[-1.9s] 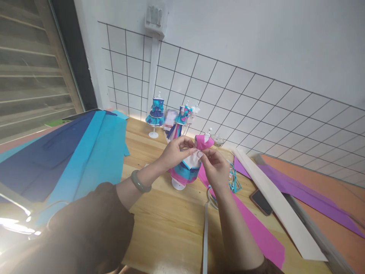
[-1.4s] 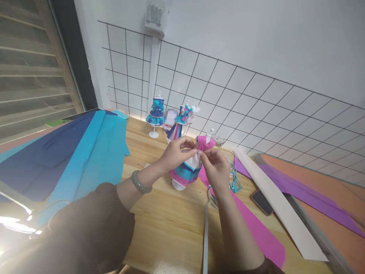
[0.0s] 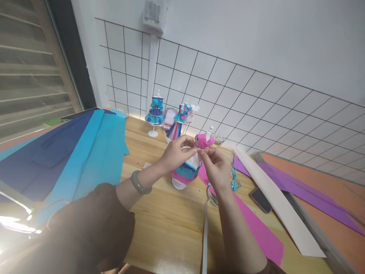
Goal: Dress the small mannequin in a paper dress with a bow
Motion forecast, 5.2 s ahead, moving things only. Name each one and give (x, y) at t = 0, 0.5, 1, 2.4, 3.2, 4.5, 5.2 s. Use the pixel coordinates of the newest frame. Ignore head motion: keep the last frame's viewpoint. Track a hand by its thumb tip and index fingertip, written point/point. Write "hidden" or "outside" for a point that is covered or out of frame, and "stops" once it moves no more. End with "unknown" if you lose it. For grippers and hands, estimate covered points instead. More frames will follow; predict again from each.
small mannequin in pink, white and teal paper dress: (192, 161) (192, 161) (192, 161) (194, 162) (192, 163) (186, 153) (186, 148)
left hand: (199, 150)/(196, 146) (199, 149)/(195, 145) (199, 150)/(195, 145) (199, 151)/(198, 147) (198, 152)/(195, 148) (192, 146)/(188, 128) (219, 185)/(210, 185)
right hand: (201, 151)/(201, 154) (199, 153)/(199, 153) (200, 151)/(201, 154) (201, 152)/(201, 148) (201, 155)/(197, 147) (221, 197)/(222, 205) (243, 214)/(237, 212)

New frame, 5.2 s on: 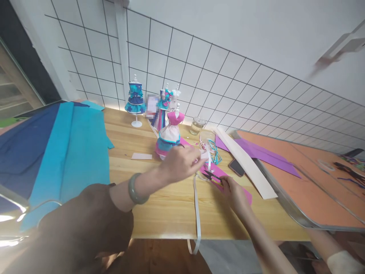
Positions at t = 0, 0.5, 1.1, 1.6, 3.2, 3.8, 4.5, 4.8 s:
yellow and black thread snips: (213, 178) (210, 180) (202, 175) (199, 189) stops
pale paper panel with blue trim: (204, 156) (204, 156) (204, 156) (204, 156) (204, 156) (204, 156) (200, 157) (203, 147)
long white tape strip: (197, 213) (185, 217) (184, 215) (187, 210) hidden hidden hidden hidden
bunch of teal and pale ribbons: (212, 149) (212, 149) (212, 149) (212, 149) (211, 150) (215, 149) (212, 157) (212, 157)
left hand: (201, 160)/(194, 161) (191, 191)/(189, 192) (188, 186)/(189, 186) (187, 168)/(187, 170) (184, 133)/(185, 120) (186, 137)/(191, 126) (191, 143)/(196, 135) (187, 138)/(191, 130)
right hand: (223, 180)/(218, 180) (215, 184)/(215, 180) (204, 177)/(209, 179) (202, 192)/(201, 186) (206, 141)/(208, 140) (224, 147)/(223, 140) (206, 161)/(200, 154) (204, 146)/(203, 146)

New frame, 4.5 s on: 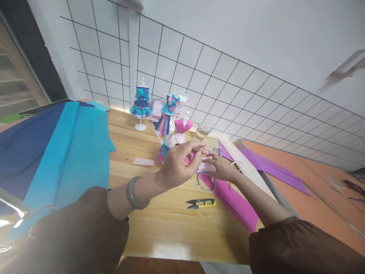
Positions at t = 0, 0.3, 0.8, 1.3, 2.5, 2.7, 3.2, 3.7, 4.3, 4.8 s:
small mannequin in pink, white and teal paper dress: (177, 139) (177, 139) (177, 139) (177, 139) (177, 139) (177, 139) (176, 144) (177, 146) (184, 145) (191, 146)
pale paper panel with blue trim: (205, 167) (210, 157) (219, 139) (198, 181) (215, 167) (207, 175) (167, 202) stops
left hand: (201, 155)/(207, 147) (197, 149)/(202, 141) (212, 163)/(208, 152) (209, 170)/(203, 178) (211, 157)/(205, 164) (180, 124)/(182, 127) (184, 139)/(179, 118) (184, 140)/(181, 120) (181, 130)/(176, 115) (186, 137)/(184, 140)
right hand: (211, 171)/(204, 163) (210, 155)/(209, 155) (220, 139)/(217, 135) (225, 149)/(221, 140) (219, 169)/(215, 166) (214, 174)/(210, 174) (169, 190)/(166, 192) (186, 140)/(187, 137) (195, 135)/(191, 135) (204, 134)/(202, 138)

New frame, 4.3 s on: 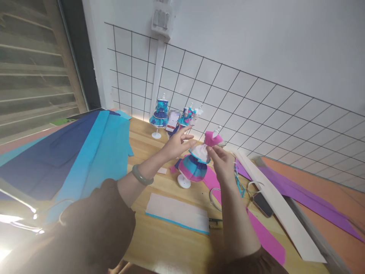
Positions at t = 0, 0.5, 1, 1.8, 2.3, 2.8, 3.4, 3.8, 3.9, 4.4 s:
small mannequin in pink, white and teal paper dress: (198, 157) (206, 158) (207, 155) (204, 156) (205, 155) (201, 156) (203, 157) (203, 157) (204, 157) (213, 161)
left hand: (196, 142)/(193, 127) (201, 149)/(198, 151) (203, 158)/(203, 154) (202, 158)/(204, 161) (212, 168)/(210, 165) (210, 165)/(207, 166) (212, 166)/(210, 166) (211, 167)/(208, 169) (212, 168)/(209, 169) (203, 151)/(203, 153)
right hand: (210, 148)/(206, 147) (219, 147)/(217, 151) (218, 147)/(215, 152) (214, 147)/(211, 153) (219, 147)/(217, 148) (210, 149)/(214, 144) (214, 149)/(212, 148) (214, 148)/(211, 150) (214, 147)/(212, 150) (224, 146)/(220, 148)

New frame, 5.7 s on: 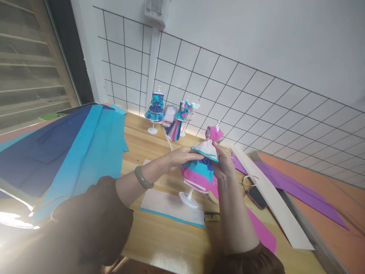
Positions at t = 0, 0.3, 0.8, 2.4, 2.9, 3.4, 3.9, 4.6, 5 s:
small mannequin in pink, white and teal paper dress: (204, 158) (201, 158) (196, 150) (207, 169) (202, 174) (196, 162) stops
left hand: (205, 158)/(208, 157) (206, 158)/(207, 157) (201, 149)/(201, 148) (211, 160)/(209, 149) (215, 168)/(218, 158) (203, 150)/(195, 129) (201, 148)/(198, 131) (202, 149)/(201, 147) (202, 149)/(200, 148)
right hand: (212, 141)/(207, 142) (210, 142)/(206, 143) (214, 141)/(210, 138) (239, 139)/(226, 137) (229, 140)/(213, 133) (209, 147)/(202, 141) (203, 149)/(200, 147) stops

